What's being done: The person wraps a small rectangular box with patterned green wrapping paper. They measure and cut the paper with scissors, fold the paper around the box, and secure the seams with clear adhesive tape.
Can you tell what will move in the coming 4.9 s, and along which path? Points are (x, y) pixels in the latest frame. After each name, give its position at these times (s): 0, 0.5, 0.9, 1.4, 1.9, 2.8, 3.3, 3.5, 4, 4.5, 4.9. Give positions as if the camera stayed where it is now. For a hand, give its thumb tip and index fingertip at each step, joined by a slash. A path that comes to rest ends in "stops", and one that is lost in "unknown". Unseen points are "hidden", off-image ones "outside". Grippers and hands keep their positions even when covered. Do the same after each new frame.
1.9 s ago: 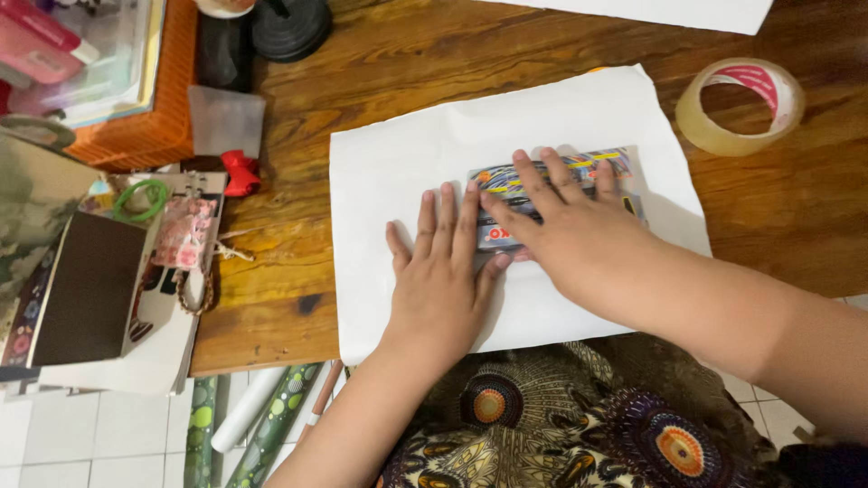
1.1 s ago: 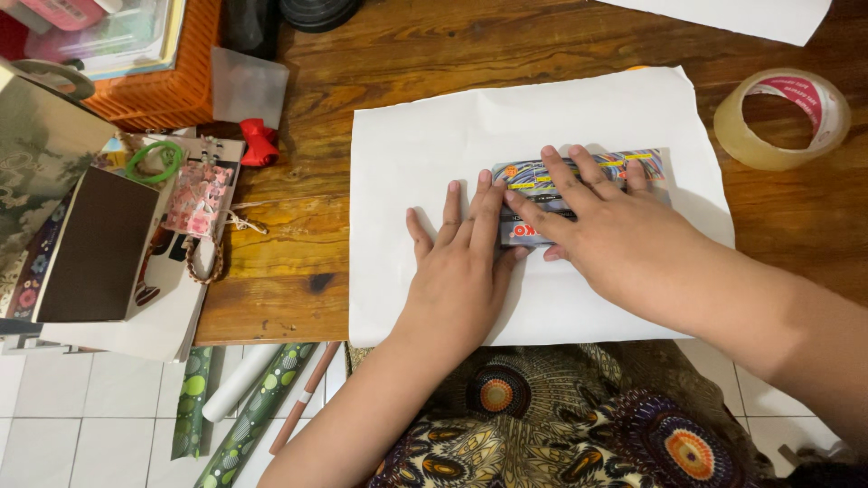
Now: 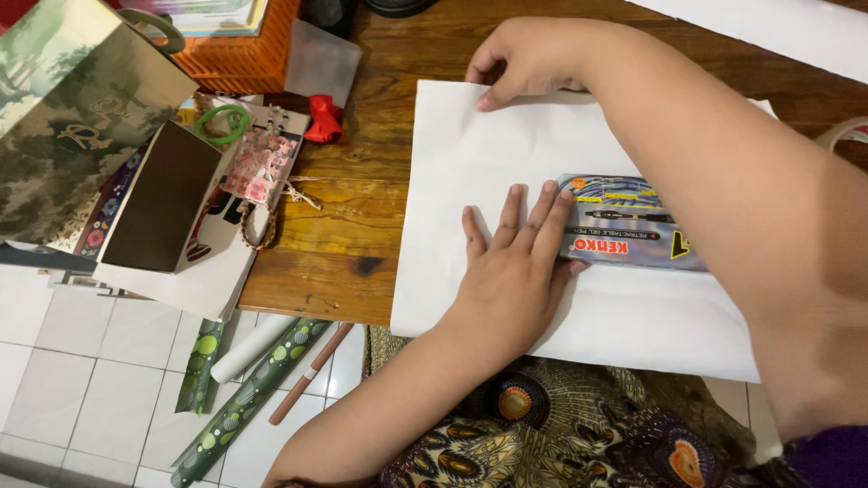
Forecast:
green patterned wrapping paper sheet: (583, 228) (592, 226) (588, 229) (603, 231) (600, 232) (609, 277) (600, 278) (599, 277) (603, 278) stops
left hand: (578, 267)/(560, 191) (452, 375)/(507, 308) (404, 306)/(326, 242) (498, 355)/(452, 325) (496, 322)/(447, 288) (517, 328)/(534, 285) (511, 328)/(543, 265) (503, 333)/(540, 269) (555, 365)/(545, 270) (519, 318)/(551, 271) (533, 317)/(525, 252)
right hand: (482, 111)/(476, 101) (492, 115)/(481, 105) (499, 110)/(485, 104) (511, 104)/(500, 97) (516, 105)/(504, 97) (530, 75)/(511, 86) (548, 132)/(523, 100) (555, 137)/(527, 112) (555, 138)/(532, 115) (557, 136)/(525, 68) (501, 193)/(488, 121)

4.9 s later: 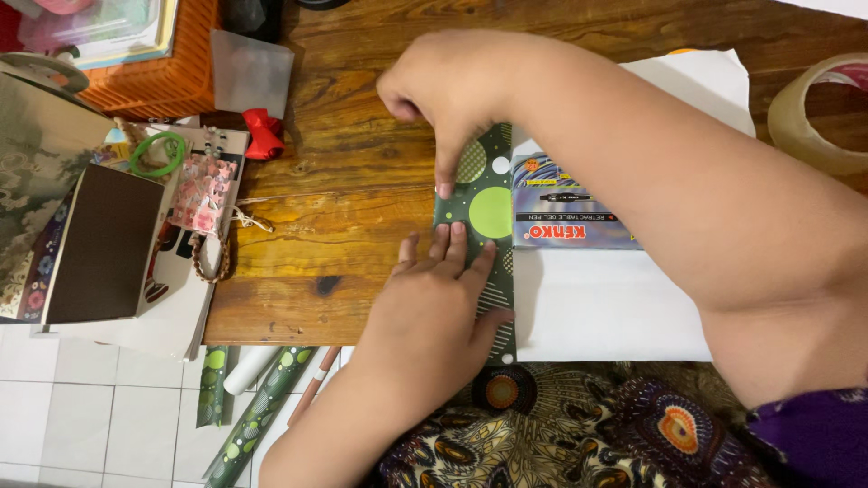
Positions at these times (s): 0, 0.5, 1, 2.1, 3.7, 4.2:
green patterned wrapping paper sheet: (570, 260) (575, 256) (574, 259) (565, 265) (595, 255) (580, 260)
Kenko gel pen box: (576, 207) (576, 207) (576, 207) (576, 207) (576, 207) (544, 225)
left hand: (497, 314)/(481, 246) (476, 241)/(478, 240) (491, 234)/(477, 246) (464, 289)/(439, 241) (464, 157)/(468, 110) (465, 137)/(455, 97)
right hand: (452, 185)/(426, 110) (443, 190)/(437, 129) (436, 116)/(457, 81) (443, 116)/(467, 33) (504, 141)/(487, 53) (603, 246)/(546, 166)

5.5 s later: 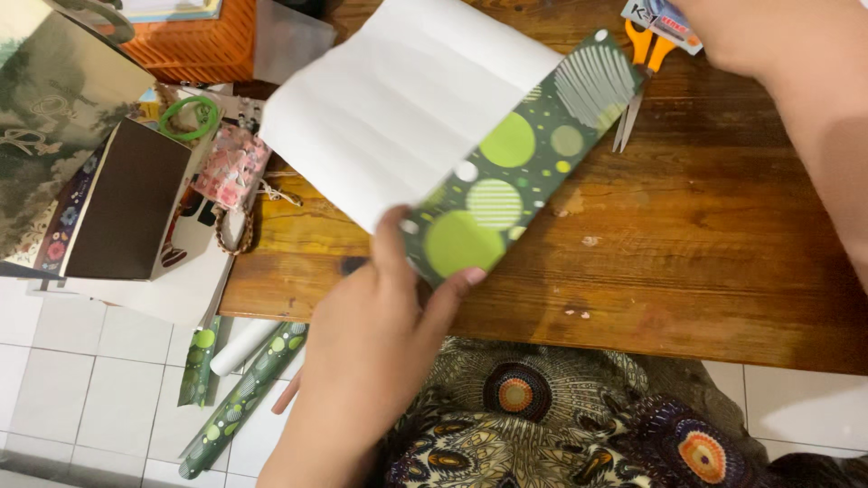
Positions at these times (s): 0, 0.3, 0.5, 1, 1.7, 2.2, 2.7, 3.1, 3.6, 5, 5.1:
green patterned wrapping paper sheet: (454, 129) (475, 142) (459, 150) (436, 116) (483, 170) (485, 166) (481, 121) (649, 90) (622, 77) (581, 89) (582, 89)
orange-handled scissors: (640, 79) (640, 79) (640, 79) (674, 117) (661, 185) (681, 196) (675, 213) (673, 235) (671, 254) (640, 261) (638, 253)
left hand: (468, 275)/(398, 209) (505, 261)/(452, 207) (496, 242)/(457, 221) (446, 199)/(423, 212) (636, 240)/(574, 193) (593, 227)/(608, 192) (599, 183)/(598, 156) (661, 215)/(674, 152) (534, 148)/(537, 136) (564, 165)/(539, 127) (566, 167)/(542, 129)

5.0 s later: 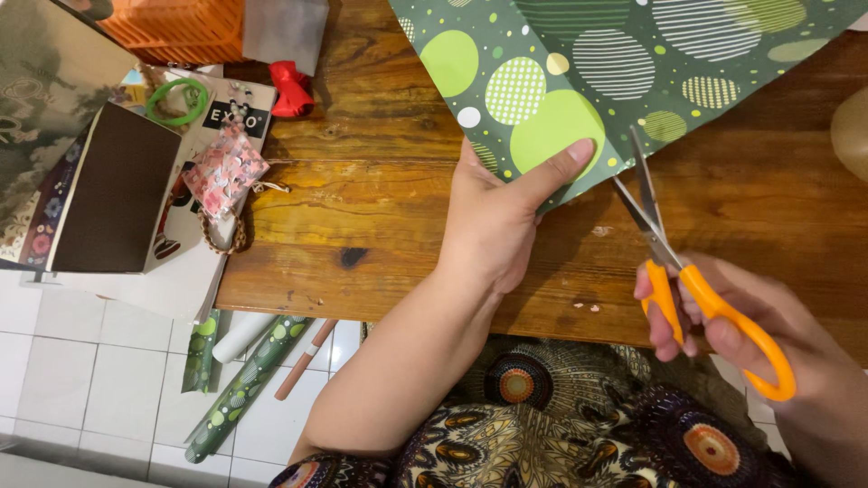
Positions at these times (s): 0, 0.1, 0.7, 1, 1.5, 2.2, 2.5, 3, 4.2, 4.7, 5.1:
green patterned wrapping paper sheet: (604, 61) (604, 61) (611, 70) (609, 73) (614, 75) (611, 73) (612, 74) (614, 75) (628, 88) (627, 89) (632, 102)
orange-handled scissors: (674, 268) (673, 260) (657, 233) (656, 234) (660, 235) (656, 239) (655, 240) (655, 240) (659, 232) (653, 234) (683, 262)
left hand: (580, 149)/(552, 104) (581, 151)/(555, 107) (588, 159)/(562, 122) (585, 162)/(563, 115) (587, 161)/(570, 127) (587, 163)/(572, 126) (588, 163)/(573, 125) (591, 163)/(579, 126) (604, 179)/(592, 139) (606, 179)/(594, 143) (535, 116)/(529, 102)
right hand: (718, 318)/(651, 282) (712, 313)/(648, 279) (692, 279)/(633, 258) (701, 276)/(638, 261) (696, 275)/(640, 265) (687, 283)/(651, 267) (684, 287)/(651, 269) (682, 291)/(650, 271) (682, 281)/(653, 262) (672, 293)/(650, 263) (713, 311)/(677, 290)

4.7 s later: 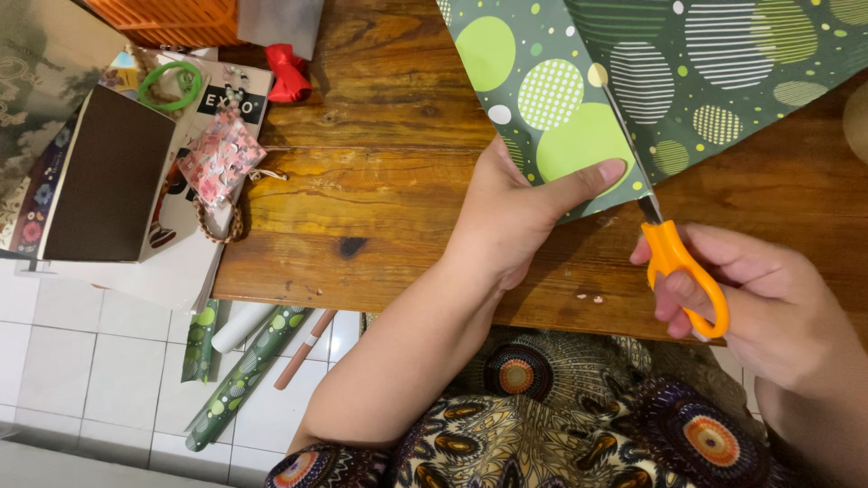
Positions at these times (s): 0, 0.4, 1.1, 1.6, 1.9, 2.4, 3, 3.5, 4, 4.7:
green patterned wrapping paper sheet: (637, 75) (643, 88) (669, 118) (666, 120) (663, 118) (661, 119) (664, 119) (665, 125) (658, 126) (665, 131)
orange-handled scissors: (656, 225) (686, 254) (732, 236) (732, 229) (724, 226) (715, 227) (722, 236) (814, 248) (762, 226) (715, 212)
left hand: (614, 169)/(601, 131) (540, 103)/(534, 88) (606, 160)/(588, 115) (607, 163)/(586, 115) (605, 164)/(586, 115) (605, 165)/(587, 120) (609, 163)/(589, 119) (600, 168)/(580, 119) (558, 109)/(565, 110) (579, 130)/(584, 125)
right hand: (675, 285)/(653, 255) (716, 303)/(679, 281) (750, 290)/(700, 272) (765, 281)/(706, 261) (749, 277)/(706, 267) (738, 285)/(699, 271) (726, 285)/(698, 268) (756, 284)/(714, 276) (770, 236)/(751, 276) (760, 258)/(693, 242)

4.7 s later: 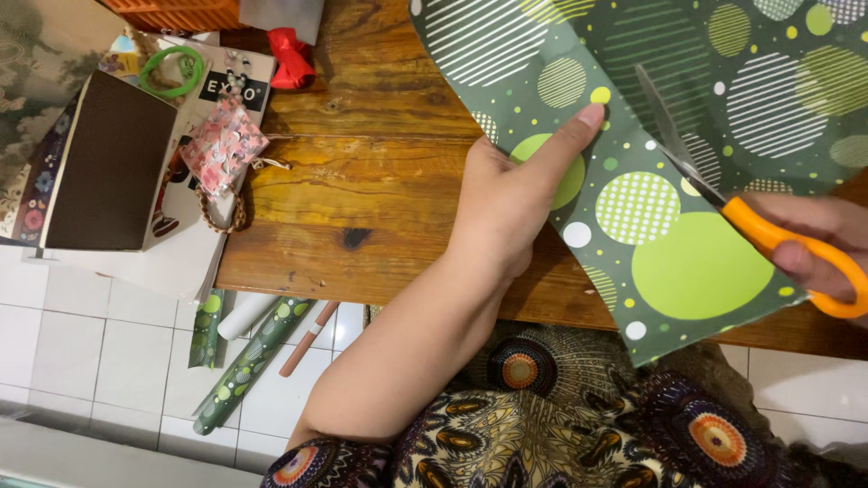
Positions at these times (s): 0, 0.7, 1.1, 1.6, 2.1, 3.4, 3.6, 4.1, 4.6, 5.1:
green patterned wrapping paper sheet: (685, 122) (682, 120) (678, 122) (676, 124) (679, 125) (684, 119) (671, 119) (677, 139) (678, 138) (681, 132)
orange-handled scissors: (730, 207) (722, 212) (723, 206) (722, 202) (717, 204) (726, 188) (730, 209) (732, 208) (735, 208) (727, 203)
left hand: (594, 120)/(598, 115) (601, 126)/(610, 126) (600, 127)/(610, 125) (599, 128)/(609, 126) (605, 132)/(613, 131) (606, 132)/(603, 112) (541, 87)/(543, 84) (548, 94)/(546, 91) (548, 96)/(545, 88) (565, 101)/(563, 98)
right hand: (777, 256)/(706, 238) (749, 262)/(700, 239) (766, 264)/(696, 241) (735, 270)/(692, 241) (729, 265)/(688, 239) (760, 253)/(712, 226) (775, 277)/(712, 235) (772, 273)/(715, 232) (763, 276)/(708, 232) (763, 266)/(714, 227)

